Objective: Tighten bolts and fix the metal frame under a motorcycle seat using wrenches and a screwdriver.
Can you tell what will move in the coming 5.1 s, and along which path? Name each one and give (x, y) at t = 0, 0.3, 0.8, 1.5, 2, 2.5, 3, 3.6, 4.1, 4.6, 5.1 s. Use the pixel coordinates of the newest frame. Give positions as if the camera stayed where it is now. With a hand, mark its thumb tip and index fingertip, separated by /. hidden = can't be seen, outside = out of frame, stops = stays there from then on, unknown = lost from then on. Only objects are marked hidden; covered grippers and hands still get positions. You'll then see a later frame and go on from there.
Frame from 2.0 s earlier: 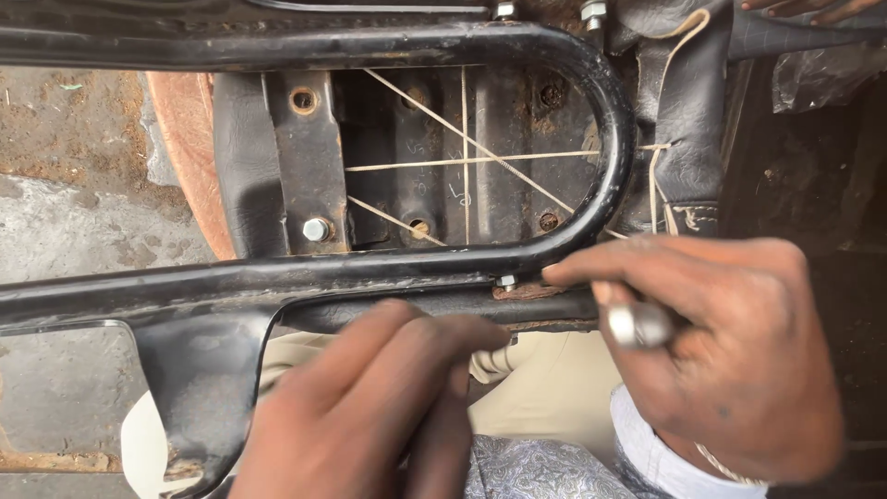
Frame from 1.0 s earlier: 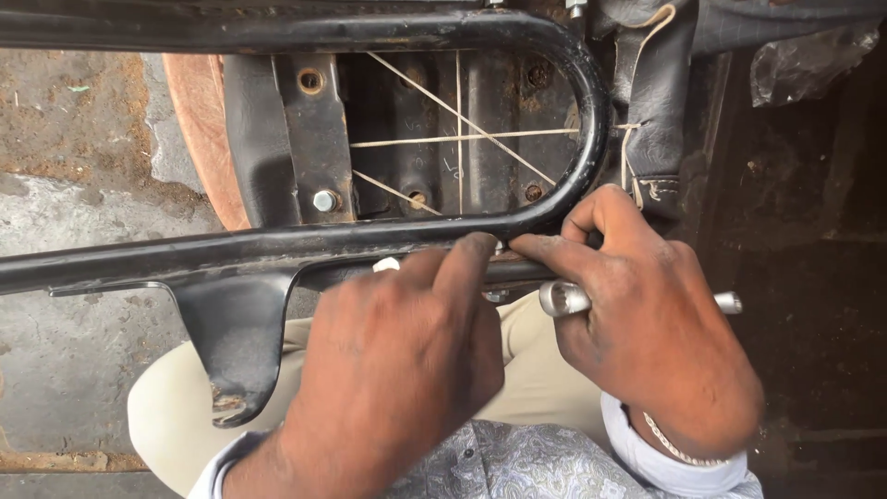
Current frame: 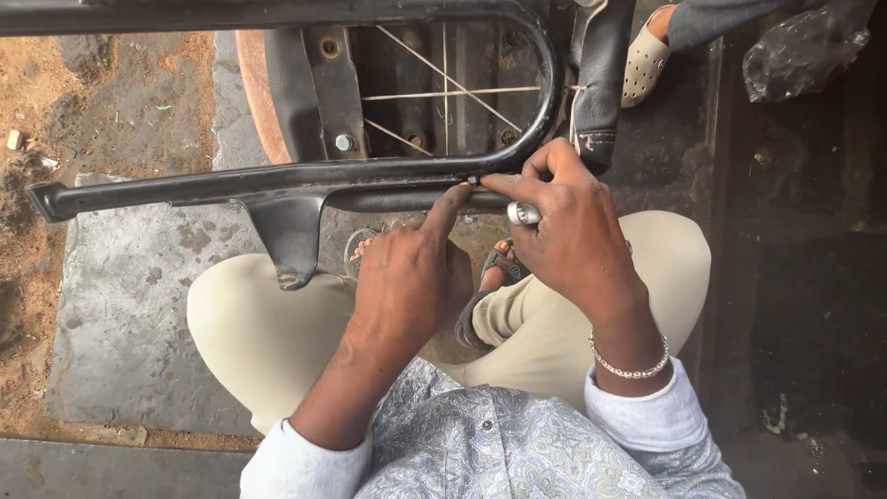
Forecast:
silver ring spanner: (527, 213) (525, 213) (531, 209) (526, 210) (523, 216) (526, 224) (526, 230) (531, 226) (528, 230) (526, 232) (514, 236)
open-ended wrench: hidden hidden hidden hidden hidden hidden hidden hidden hidden (311, 238) (306, 204)
left hand: (446, 254)/(456, 185) (453, 254)/(460, 180) (471, 265)/(456, 177) (470, 261)/(454, 179) (443, 269)/(460, 174) (449, 269)/(460, 171) (449, 260)/(466, 170) (445, 253)/(462, 170) (439, 237)/(472, 168) (435, 204)/(482, 165) (429, 197)/(478, 171)
right hand: (513, 220)/(487, 177) (513, 218)/(487, 179) (518, 206)/(489, 175) (512, 213)/(488, 175) (512, 225)/(493, 175) (520, 212)/(493, 174) (515, 208)/(497, 172) (528, 210)/(494, 169) (522, 223)/(495, 171) (513, 224)/(503, 170) (502, 219)/(501, 170)

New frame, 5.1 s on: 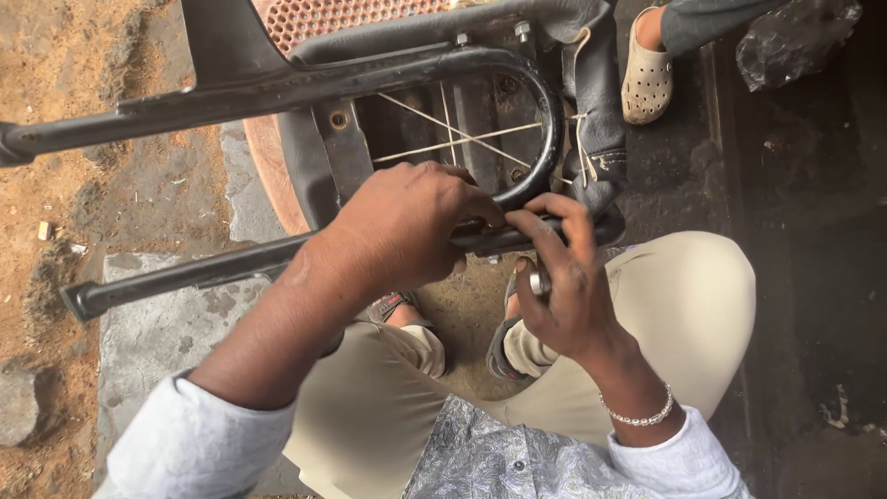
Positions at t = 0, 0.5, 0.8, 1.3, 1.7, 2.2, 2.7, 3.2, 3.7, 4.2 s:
silver ring spanner: (539, 283) (557, 273) (526, 276) (565, 282) (517, 260) (502, 256) (503, 253) (505, 258) (503, 273) (506, 257)
open-ended wrench: (325, 287) (315, 254) (314, 243) (308, 242) (310, 251) (315, 249) (315, 247) stops
left hand: (447, 255)/(493, 221) (436, 263)/(492, 213) (438, 252)/(487, 216) (439, 256)/(486, 213) (443, 262)/(490, 219) (447, 263)/(478, 229) (464, 268)/(462, 244) (454, 259)/(454, 248) (464, 273)/(457, 238) (462, 257)/(465, 229)
right hand: (524, 266)/(516, 216) (516, 251)/(518, 209) (502, 250)/(515, 206) (579, 293)/(583, 258) (505, 266)/(507, 264) (497, 262)/(484, 258) (501, 259)/(480, 260) (505, 264)/(502, 259) (506, 277)/(486, 262) (496, 263)/(489, 262)

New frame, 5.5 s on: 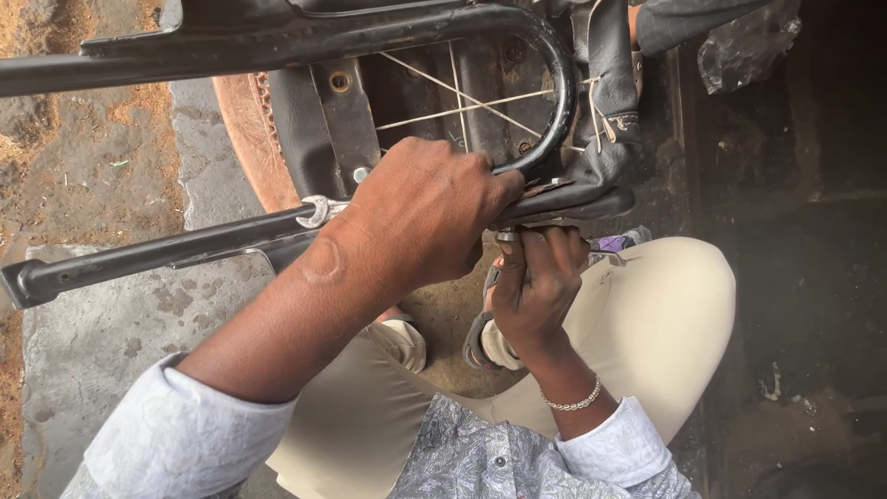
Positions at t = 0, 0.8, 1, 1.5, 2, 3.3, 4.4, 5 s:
silver ring spanner: (565, 245) (562, 246) (556, 243) (493, 262) (537, 240) (456, 267) (515, 247) hidden
open-ended wrench: (323, 211) (351, 168) (348, 162) (341, 147) (349, 147) (344, 139) hidden hidden
silver hex bolt: hidden hidden hidden (491, 251) hidden hidden (512, 241) hidden
left hand: (468, 228)/(486, 198) (492, 201)/(479, 195) (498, 199)/(474, 198) (497, 206)/(490, 197) (505, 205)/(497, 197) (481, 229)/(491, 201) (491, 166)/(542, 132) (542, 155)/(604, 187)
right hand: (508, 239)/(507, 230) (510, 244)/(508, 238) (509, 244)/(508, 236) (499, 268)/(480, 273) (513, 238)/(513, 232) (506, 267)/(496, 270) (515, 244)/(497, 247) (509, 257)/(500, 247)

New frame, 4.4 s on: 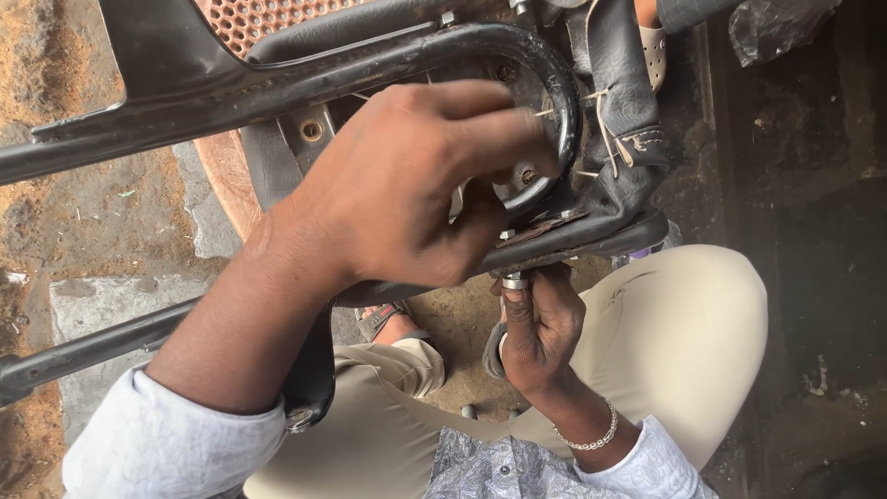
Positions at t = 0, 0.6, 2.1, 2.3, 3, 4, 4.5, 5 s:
silver ring spanner: (516, 283) hidden hidden (526, 286) (603, 283) (547, 279) (507, 276) (838, 330)
open-ended wrench: hidden hidden (571, 247) (572, 245) (575, 248) (567, 261) (561, 223) (515, 164)
silver hex bolt: (513, 274) hidden hidden hidden hidden hidden (486, 294) (486, 294)
left hand: (471, 223)/(530, 177) (514, 272)/(603, 287) (524, 281)/(534, 233) (521, 286)/(532, 234) (524, 283)/(536, 232) (522, 277)/(536, 234) (529, 250)/(540, 192) (484, 129)/(496, 113)
right hand: (514, 283)/(496, 279) (509, 298)/(500, 277) (509, 291)/(501, 272) (506, 294)/(492, 272) (517, 281)/(521, 274) (516, 301)/(518, 298) (516, 303)/(506, 301) (727, 347)/(719, 325)

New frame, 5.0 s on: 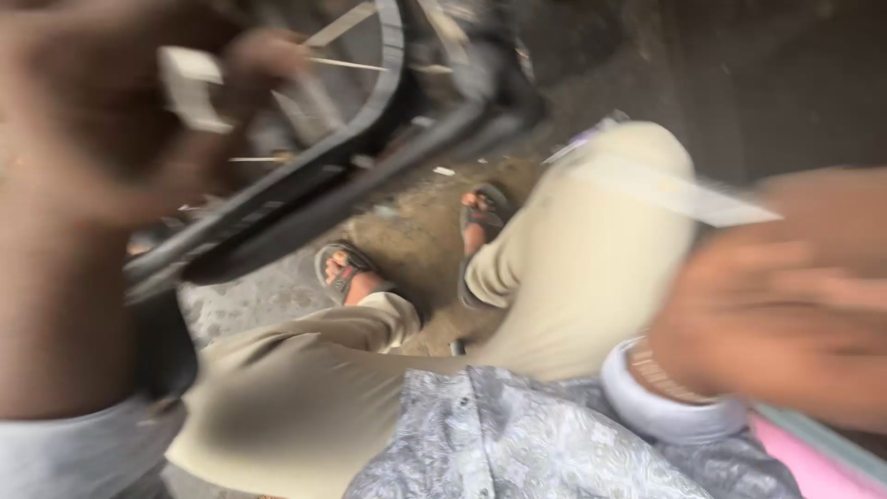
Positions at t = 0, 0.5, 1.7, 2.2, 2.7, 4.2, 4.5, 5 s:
silver ring spanner: (686, 194) (745, 363) (686, 336) hidden hidden hidden hidden hidden
open-ended wrench: (308, 104) hidden hidden outside (3, 312) (106, 220) (93, 212) (115, 203)
long thin metal screwdriver: hidden (605, 224) (704, 207) (665, 54) (455, 178) (452, 54) (311, 102) (301, 66)
left hand: (235, 72)/(255, 47) (707, 420)/(683, 390) (757, 409)/(729, 429) outside outside/(108, 180) (95, 216)/(174, 200) (88, 222)/(158, 201) (112, 205)/(177, 191)
right hand: (669, 230)/(657, 210) (601, 257)/(602, 264) (684, 204)/(683, 207) outside (390, 175)/(403, 146) (438, 167)/(437, 138) (323, 213)/(333, 183) (307, 194)/(313, 177)

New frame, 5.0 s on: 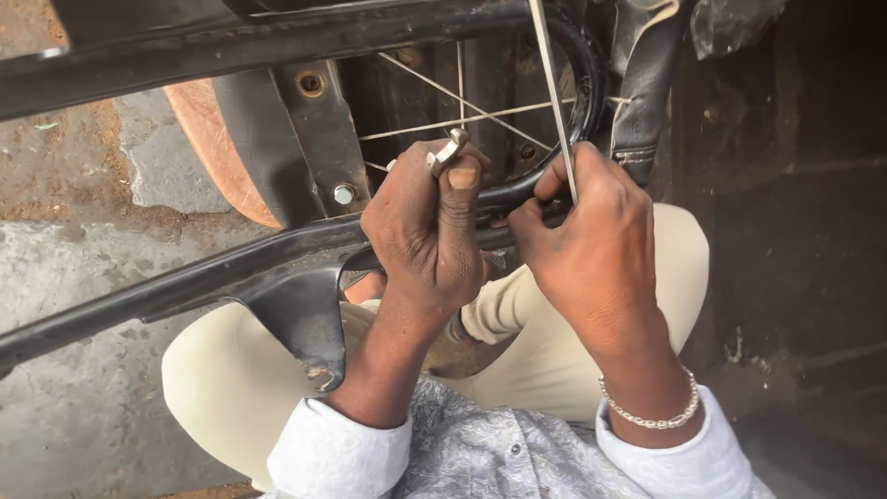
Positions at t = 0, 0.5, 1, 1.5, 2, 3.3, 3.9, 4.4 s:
open-ended wrench: (443, 155) (457, 147) (457, 148) (450, 147) (487, 144) (513, 147) (480, 137) (472, 173)
long thin metal screwdriver: (557, 111) (541, 113) (543, 142) (539, 157) (553, 152) (652, 196) (596, 207) (562, 302)
left hand: (468, 160)/(478, 164) (478, 155)/(477, 156) (483, 171)/(483, 160) (479, 170)/(482, 157) (497, 177)/(492, 183) (528, 171)/(526, 170) (532, 155)/(520, 145) (513, 168)/(501, 162)
right hand: (526, 200)/(552, 192) (517, 189)/(536, 178) (517, 195)/(540, 178) (531, 199)/(545, 182) (532, 192)/(553, 170) (580, 211)/(586, 188) (486, 283)/(600, 190) (480, 280)/(554, 205)

